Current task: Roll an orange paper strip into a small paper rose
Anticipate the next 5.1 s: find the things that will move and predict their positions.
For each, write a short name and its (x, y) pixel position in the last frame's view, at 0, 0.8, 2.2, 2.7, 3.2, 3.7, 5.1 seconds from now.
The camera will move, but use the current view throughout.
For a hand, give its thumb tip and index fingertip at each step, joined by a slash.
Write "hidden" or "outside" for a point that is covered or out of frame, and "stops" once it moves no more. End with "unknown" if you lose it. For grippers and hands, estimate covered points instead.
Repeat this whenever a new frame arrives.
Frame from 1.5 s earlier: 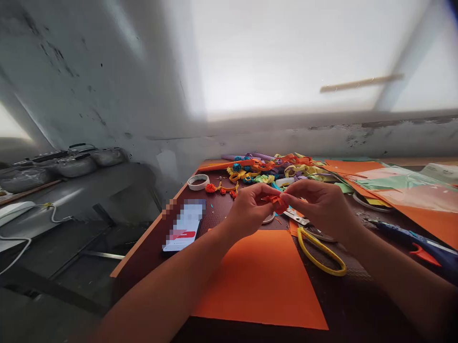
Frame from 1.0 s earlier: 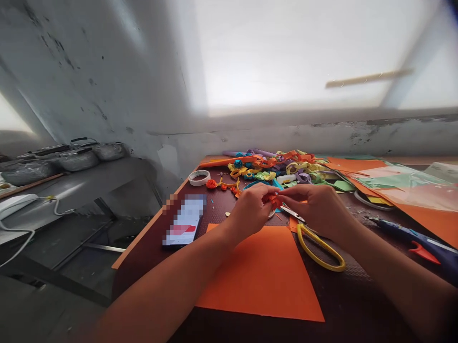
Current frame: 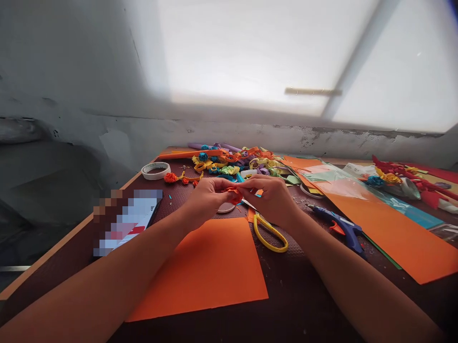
orange paper rose: (235, 195) (231, 194) (236, 179) (232, 185) (233, 188) (235, 187) (236, 184)
left hand: (247, 196)/(241, 192) (239, 189)/(233, 186) (244, 184)/(234, 171) (233, 187)/(242, 176) (234, 190)/(245, 182) (238, 186)/(241, 180) (242, 183)/(235, 183)
right hand: (239, 190)/(234, 192) (234, 192)/(225, 190) (239, 180)/(237, 181) (242, 187)/(239, 180) (238, 194)/(237, 190) (239, 186)/(240, 180) (238, 183)/(239, 183)

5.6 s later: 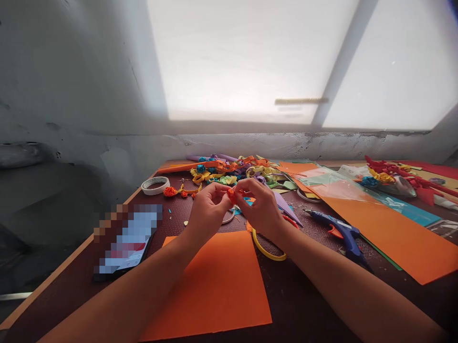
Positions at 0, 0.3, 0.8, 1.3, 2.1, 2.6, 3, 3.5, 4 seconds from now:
right hand: (237, 194)/(234, 194) (236, 198)/(227, 200) (236, 200)/(233, 202) (237, 201)/(234, 206) (238, 191)/(241, 189) (237, 194)/(236, 191) (240, 192)/(237, 197) (241, 193)/(238, 200) (240, 198)/(239, 196)

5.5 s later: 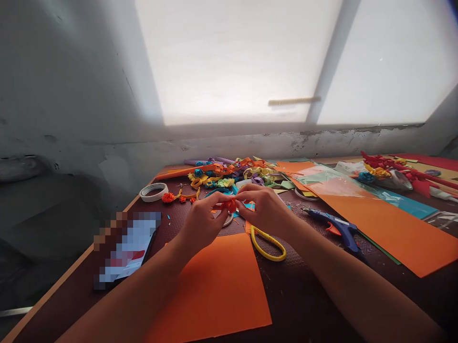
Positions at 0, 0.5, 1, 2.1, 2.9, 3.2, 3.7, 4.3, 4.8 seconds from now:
orange paper rose: (229, 205) (230, 206) (229, 208) (225, 194) (229, 192) (228, 191) (218, 207) (217, 209) (215, 210)
left hand: (232, 206)/(237, 202) (233, 206)/(233, 208) (235, 203)/(230, 205) (226, 190)/(225, 188) (234, 204)/(229, 185) (224, 190)/(228, 182) (224, 188)/(230, 202) (225, 190)/(225, 203) (217, 182)/(221, 208)
right hand: (235, 203)/(227, 205) (235, 202)/(233, 211) (234, 202)/(232, 208) (227, 202)/(225, 188) (227, 202)/(231, 197) (232, 198)/(229, 199) (222, 215)/(218, 215) (226, 217)/(227, 197) (218, 221)/(219, 201)

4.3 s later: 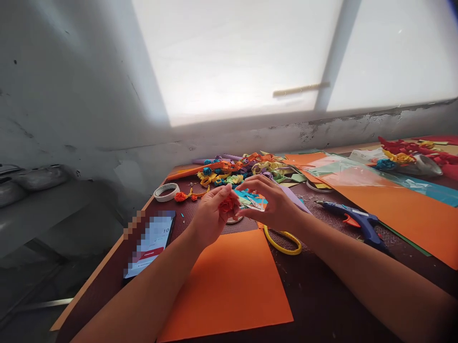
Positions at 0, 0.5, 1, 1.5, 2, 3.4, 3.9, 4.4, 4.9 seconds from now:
orange paper rose: (229, 205) (227, 206) (233, 210) (236, 201) (237, 199) (236, 201) (237, 189) (238, 185) (240, 184)
left hand: (236, 186)/(237, 199) (227, 178)/(232, 204) (236, 186)/(247, 198) (249, 213)/(249, 192) (248, 202)/(248, 204) (233, 195)/(242, 187) (236, 185)/(235, 182) (239, 190)/(232, 175) (241, 189)/(236, 180)
right hand: (238, 212)/(238, 193) (231, 216)/(230, 197) (236, 212)/(229, 208) (237, 202)/(239, 201) (240, 198)/(241, 201) (239, 197)/(237, 198) (237, 195)/(240, 185) (244, 187)/(242, 179) (244, 193)/(248, 181)

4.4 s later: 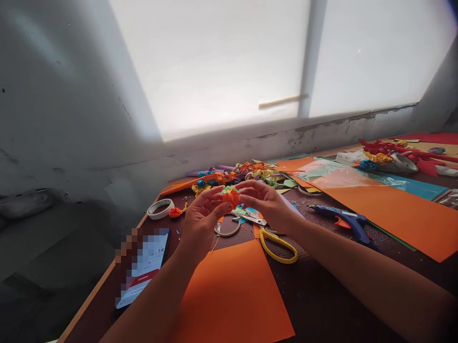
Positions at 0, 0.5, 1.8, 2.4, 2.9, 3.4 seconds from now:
orange paper rose: (231, 198) (233, 197) (223, 206) (195, 205) hidden hidden
left hand: (232, 203)/(224, 189) (233, 202)/(229, 193) (221, 197)/(227, 193) (198, 197)/(199, 193) unknown
right hand: (237, 200)/(235, 191) (237, 206)/(240, 193) (236, 219)/(232, 217) (326, 176)/(343, 184) (373, 233)/(367, 223) (363, 237)/(362, 230)

